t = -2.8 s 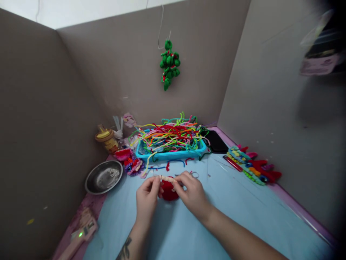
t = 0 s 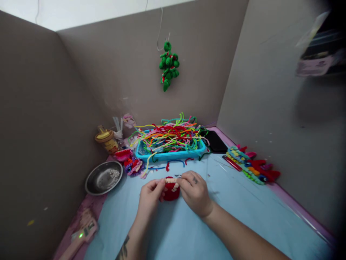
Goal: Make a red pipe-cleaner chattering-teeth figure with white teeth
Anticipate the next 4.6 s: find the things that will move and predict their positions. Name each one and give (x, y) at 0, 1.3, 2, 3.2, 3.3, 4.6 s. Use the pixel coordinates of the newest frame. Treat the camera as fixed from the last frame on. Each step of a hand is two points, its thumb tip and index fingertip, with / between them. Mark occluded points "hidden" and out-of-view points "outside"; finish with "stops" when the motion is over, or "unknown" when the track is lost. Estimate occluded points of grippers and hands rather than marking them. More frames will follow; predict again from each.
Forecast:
white pipe cleaner coil: (170, 181) (167, 179) (166, 179) (166, 183) (166, 182) (150, 178)
thin pale stick: hidden hidden hidden (160, 180) (160, 180) (167, 184)
left hand: (166, 179)/(166, 189) (160, 179)/(161, 185) (160, 178)/(161, 180) (156, 179)/(144, 170) (156, 179)/(144, 168) (155, 178)/(150, 174)
right hand: (183, 179)/(176, 183) (176, 181)/(173, 182) stops

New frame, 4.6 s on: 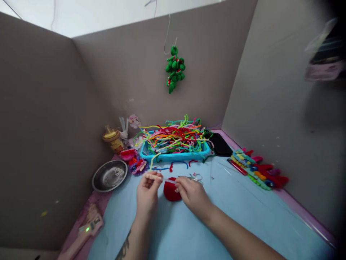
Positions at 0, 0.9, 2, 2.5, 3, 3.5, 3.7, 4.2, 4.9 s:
white pipe cleaner coil: (154, 177) (175, 181) (173, 180) (175, 183) (175, 184) (174, 181) stops
thin pale stick: (171, 182) (204, 177) stops
left hand: (159, 176)/(154, 172) (173, 185)/(174, 180) (171, 182)/(172, 180) (174, 186)/(175, 182) (174, 185)/(175, 183) (173, 183)/(172, 183) (173, 184)/(173, 183) (175, 185)/(175, 185) (173, 182)/(174, 181)
right hand: (178, 183)/(175, 186) (178, 179)/(176, 177) (180, 181)/(178, 179) (178, 181)/(175, 183) stops

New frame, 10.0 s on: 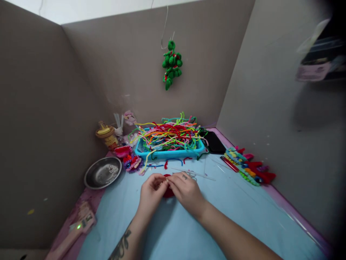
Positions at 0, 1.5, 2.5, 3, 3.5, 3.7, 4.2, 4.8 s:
right hand: (171, 182)/(166, 180) (171, 183)/(168, 187) (170, 185)/(165, 188) (173, 180)/(170, 183) (170, 180)/(171, 184) (171, 180)/(171, 184) (176, 177)/(175, 183) (169, 178)/(169, 178)

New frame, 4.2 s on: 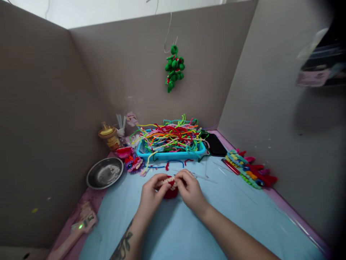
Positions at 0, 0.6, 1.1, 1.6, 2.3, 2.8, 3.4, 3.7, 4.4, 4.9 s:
left hand: (168, 184)/(168, 178) (167, 183)/(169, 181) (168, 182)/(170, 185) (168, 184)/(168, 181) (165, 182)/(165, 176) (168, 182)/(170, 183) (167, 183)/(168, 177) (167, 182)/(169, 183) stops
right hand: (178, 179)/(177, 184) (171, 179)/(171, 180) (172, 182)/(171, 184) (171, 180)/(170, 179) (174, 178)/(173, 178) (172, 182)/(171, 183) (169, 181)/(171, 180) (170, 181)/(171, 181) (172, 179)/(173, 179) (169, 183)/(171, 182)

